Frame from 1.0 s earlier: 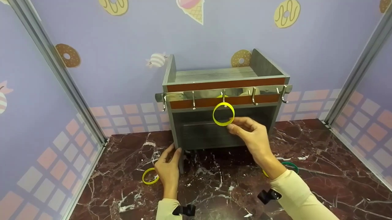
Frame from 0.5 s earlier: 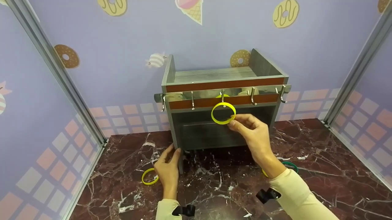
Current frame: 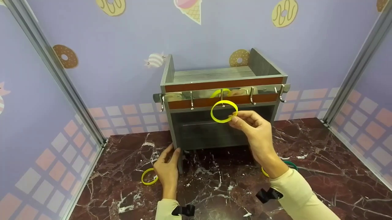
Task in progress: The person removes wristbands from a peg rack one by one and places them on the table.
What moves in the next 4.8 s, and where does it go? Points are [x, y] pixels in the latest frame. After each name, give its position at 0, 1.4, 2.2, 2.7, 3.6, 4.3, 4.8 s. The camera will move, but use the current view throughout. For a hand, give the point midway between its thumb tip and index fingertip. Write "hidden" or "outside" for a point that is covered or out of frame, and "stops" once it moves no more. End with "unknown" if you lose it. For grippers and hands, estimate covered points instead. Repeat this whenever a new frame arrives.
yellow wristband: [224, 112] [242, 126] [256, 135] [264, 138] [279, 141] [293, 142] [299, 145]
right hand: [231, 115] [249, 131] [261, 138] [269, 142] [282, 145] [296, 145] [303, 148]

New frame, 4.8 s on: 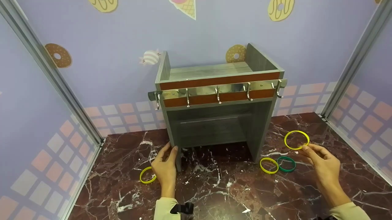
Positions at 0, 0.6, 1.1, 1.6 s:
yellow wristband: [296, 140] [304, 147] [304, 156] [303, 160]
right hand: [301, 143] [308, 148] [308, 157] [306, 162]

